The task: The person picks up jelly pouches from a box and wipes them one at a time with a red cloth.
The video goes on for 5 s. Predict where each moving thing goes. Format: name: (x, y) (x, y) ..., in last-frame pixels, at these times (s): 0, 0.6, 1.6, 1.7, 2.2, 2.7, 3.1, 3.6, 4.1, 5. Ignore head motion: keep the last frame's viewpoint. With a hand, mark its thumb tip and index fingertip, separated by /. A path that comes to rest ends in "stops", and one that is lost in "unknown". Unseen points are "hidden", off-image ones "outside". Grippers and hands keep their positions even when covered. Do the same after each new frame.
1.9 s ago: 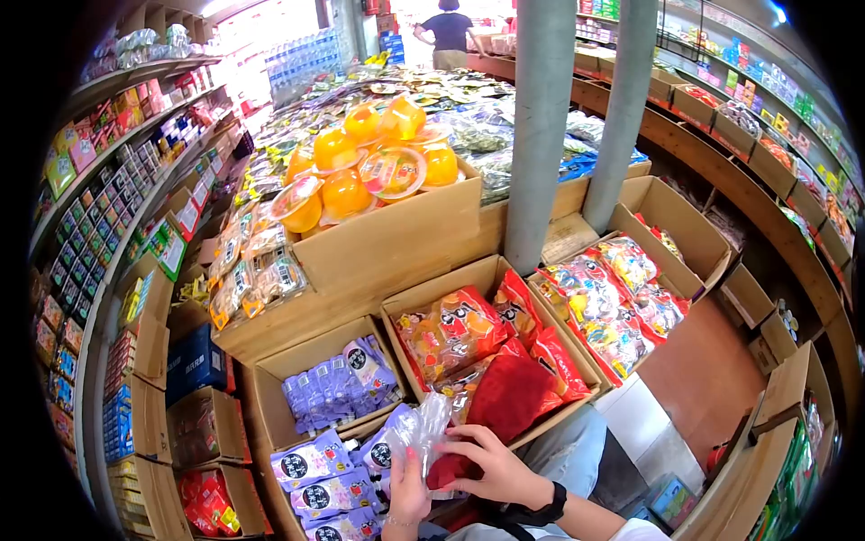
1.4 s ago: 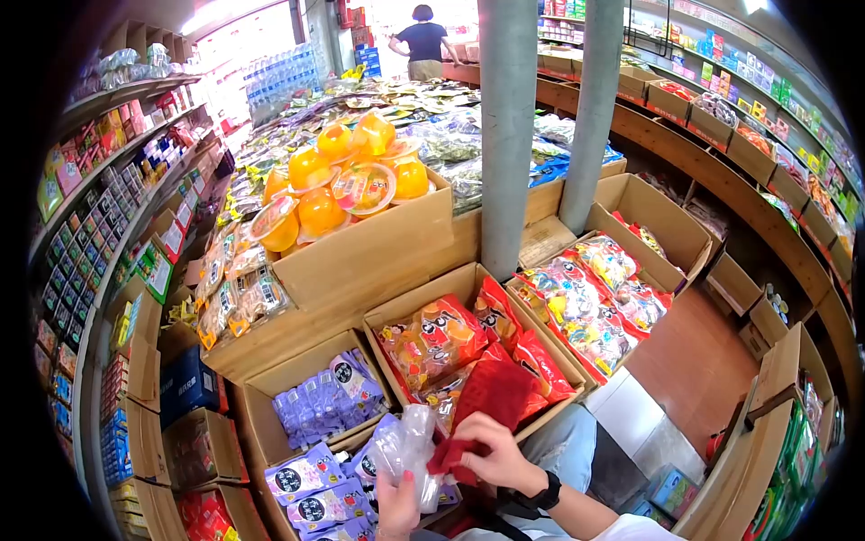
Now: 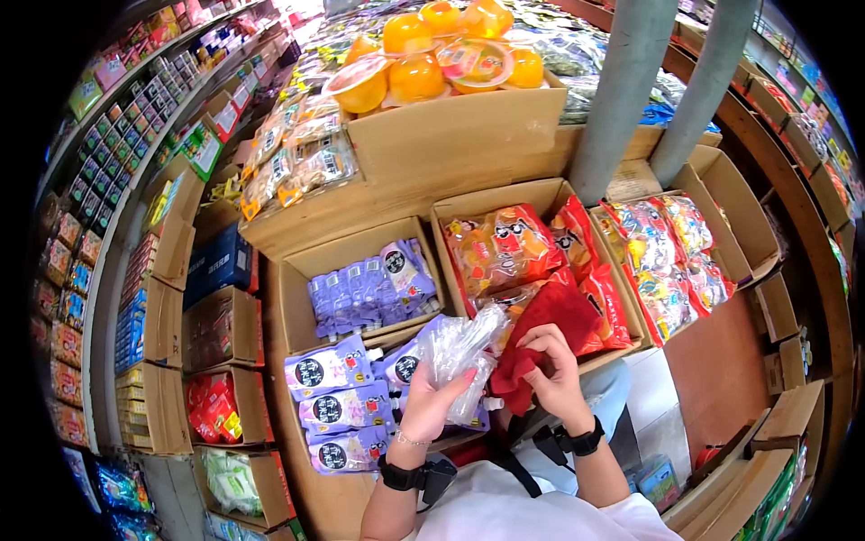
red cloth: (547, 329) (608, 335) (583, 349) (582, 349) (579, 349) (579, 348) (578, 345) (573, 343) stops
clear plastic bundle: (462, 350) (507, 284) (512, 281) (510, 277) (521, 272) (520, 276) (502, 283) stops
left hand: (472, 374)/(459, 343) (512, 308)/(495, 275) (504, 302)/(505, 269) (499, 304)/(500, 272) (527, 283)/(522, 275) (516, 278)/(510, 275) (485, 280)/(478, 276) (428, 253)/(417, 256) (412, 295)/(396, 300) (406, 296)/(406, 305)
right hand: (517, 365)/(524, 357) (671, 333)/(680, 317) (635, 354)/(633, 353) (633, 354)/(631, 353) (625, 360)/(625, 356) (613, 366)/(615, 358) (604, 365)/(604, 362) (602, 362)/(603, 359) (592, 361)/(594, 359) (586, 369)/(590, 365)

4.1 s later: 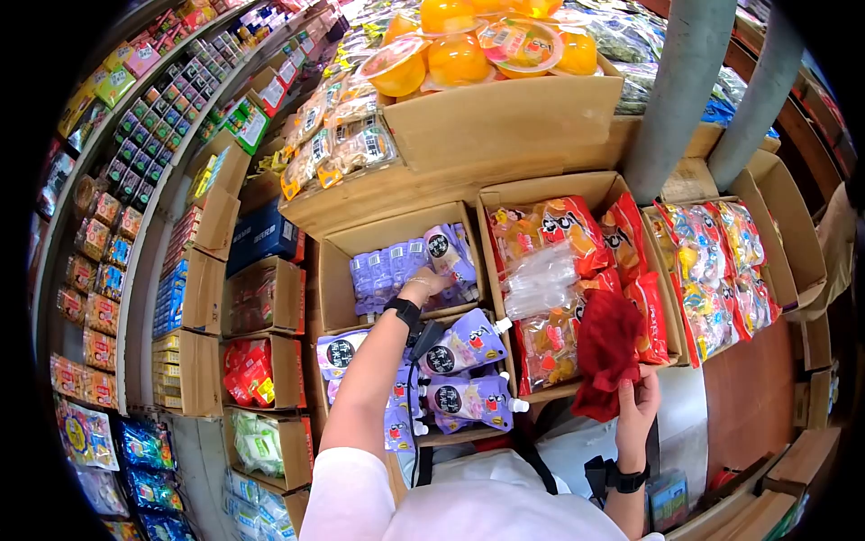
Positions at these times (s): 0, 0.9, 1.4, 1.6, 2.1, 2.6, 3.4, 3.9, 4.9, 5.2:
red cloth: (607, 350) (607, 353) (605, 354) (605, 356) (606, 366) (594, 362) (589, 356) (587, 353) (584, 360) (587, 349)
purple jelly pouch: (449, 254) (449, 254) (449, 256) (441, 267) (463, 410) (506, 414) (504, 394) (498, 402) (485, 424) (476, 430)
left hand: (454, 280)/(437, 283) (448, 280)/(447, 289) (442, 280)/(446, 287) (439, 266)/(443, 275) (419, 321)/(426, 340) (481, 396)/(479, 399) (494, 428)/(499, 416) (506, 441)/(508, 423) (495, 444)/(510, 423) (491, 451)/(507, 433)
right hand: (623, 377)/(626, 375) (616, 385)/(621, 380) (608, 388)/(613, 382) (605, 386)/(609, 381) (613, 404)/(617, 392) (527, 405)/(535, 391) (522, 399)/(525, 386) (518, 392)/(524, 381) (515, 408)/(517, 395) (528, 390)/(535, 376)

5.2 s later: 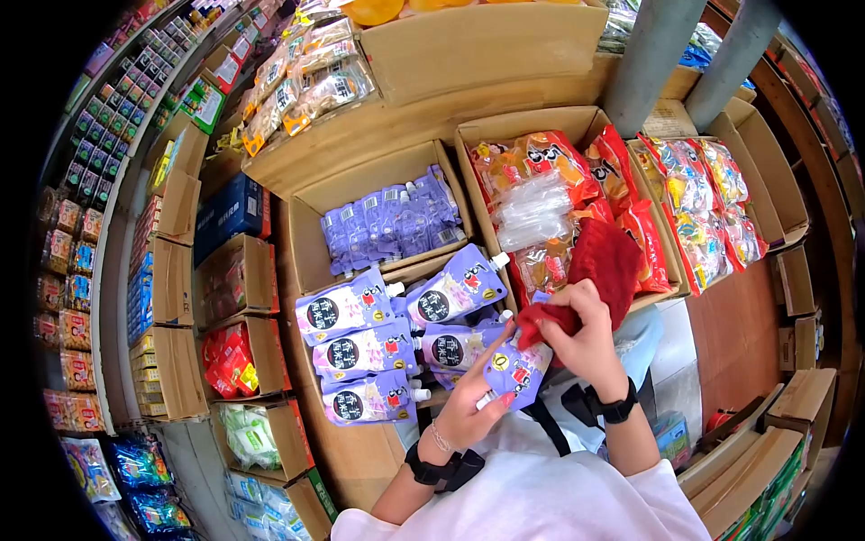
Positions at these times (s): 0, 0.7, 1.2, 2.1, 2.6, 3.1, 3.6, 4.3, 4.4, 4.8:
red cloth: (599, 272) (601, 273) (599, 279) (602, 275) (602, 272) (604, 269) (618, 269) (638, 281) (628, 283) (616, 282)
purple jelly pouch: (520, 357) (504, 347) (500, 342) (502, 343) (508, 350) (509, 362) (512, 359) (535, 327) (532, 331) (526, 326)
left hand: (510, 398)/(524, 375) (467, 377)/(484, 347) (453, 358)/(486, 343) (459, 360)/(490, 343) (476, 386)/(492, 371) (497, 403)/(504, 386) (482, 391)/(485, 367) (492, 375)/(497, 353) (485, 377)/(481, 357) (511, 391)/(501, 356)
right hand: (540, 323)/(546, 307) (554, 312)/(559, 298) (551, 336)/(550, 323) (572, 326)/(564, 314) (562, 307)/(567, 294) (541, 309)/(547, 293) (566, 305)/(574, 289) (569, 332)/(575, 311) (540, 346)/(544, 323) (536, 343)/(539, 325)

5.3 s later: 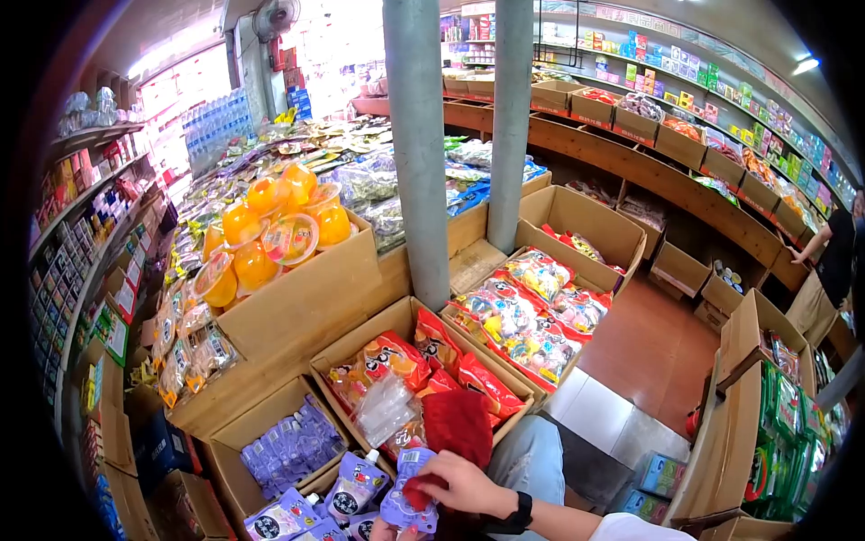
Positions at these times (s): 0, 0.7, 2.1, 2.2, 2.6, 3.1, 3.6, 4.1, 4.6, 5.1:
red cloth: (457, 431) (440, 442) (431, 448) (431, 443) (419, 450) (423, 445) stops
purple jelly pouch: (411, 492) (419, 486) (417, 510) (417, 514) (417, 510) (417, 514) (418, 525) (414, 522) (416, 516) (408, 524)
left hand: (415, 530)/(411, 511) (421, 540)/(408, 514) outside/(389, 519) outside/(392, 520) outside/(408, 522) outside/(407, 534) outside/(405, 537) outside/(395, 531) outside/(402, 527) outside/(384, 530)
right hand: (421, 489)/(419, 476) (412, 521)/(406, 510) (426, 519)/(414, 517) (429, 502)/(422, 497) (426, 519)/(415, 513) (415, 505)/(410, 495) (413, 495)/(407, 486) (421, 502)/(416, 494) (412, 518)/(402, 511) (421, 507)/(417, 499)

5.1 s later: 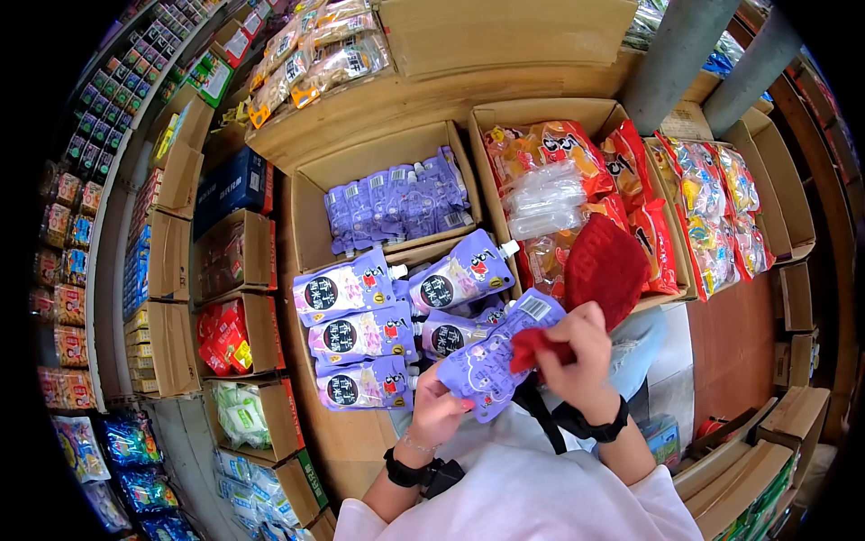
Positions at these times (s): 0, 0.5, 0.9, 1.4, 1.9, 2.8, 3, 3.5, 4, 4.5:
purple jelly pouch: (500, 356) (398, 328) (454, 324) (466, 321) stops
purple jelly pouch: hidden hidden hidden hidden hidden (413, 209) (416, 199) (407, 179) (448, 270) (473, 300)
left hand: (465, 404)/(476, 356) (386, 379)/(375, 369) (492, 353)/(480, 348) (528, 352)/(518, 336) (420, 171)/(428, 180) (433, 217)/(401, 221) (434, 211)/(401, 218) (424, 183)/(396, 184) (455, 269)/(451, 252) (482, 309)/(468, 289)
right hand: (540, 349)/(549, 339) (575, 312)/(592, 311) (574, 315)/(590, 312) (581, 298)/(594, 298) (605, 281)/(615, 284) (612, 283)/(622, 285) (612, 281)/(622, 284) (611, 279)/(624, 286) (588, 343)/(600, 336) (521, 334)/(531, 313)

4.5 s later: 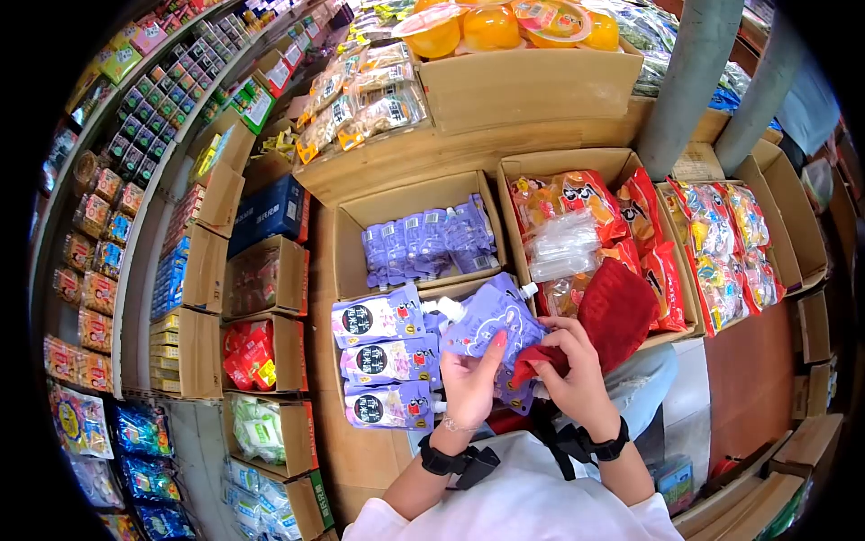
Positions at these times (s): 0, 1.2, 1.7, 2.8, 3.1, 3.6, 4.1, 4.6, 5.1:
purple jelly pouch: (495, 331) (534, 347) (534, 355) (536, 356) (529, 361) (530, 355) (535, 359) (521, 372) (516, 382)
left hand: (502, 340)/(490, 322) (511, 367)/(508, 374) (505, 385)/(508, 377) (508, 392)/(511, 375) (507, 387)/(500, 383) (519, 398)/(526, 381) (519, 408)/(533, 385) (507, 407)/(519, 386) (502, 414)/(513, 398)
right hand: (535, 363)/(544, 345) (545, 365)/(557, 351) (538, 363)/(548, 353) (523, 368)/(530, 356) (534, 354)/(543, 342) (521, 371)/(526, 354) (522, 374)/(531, 359) (527, 366)/(536, 353) (543, 356)/(554, 345)

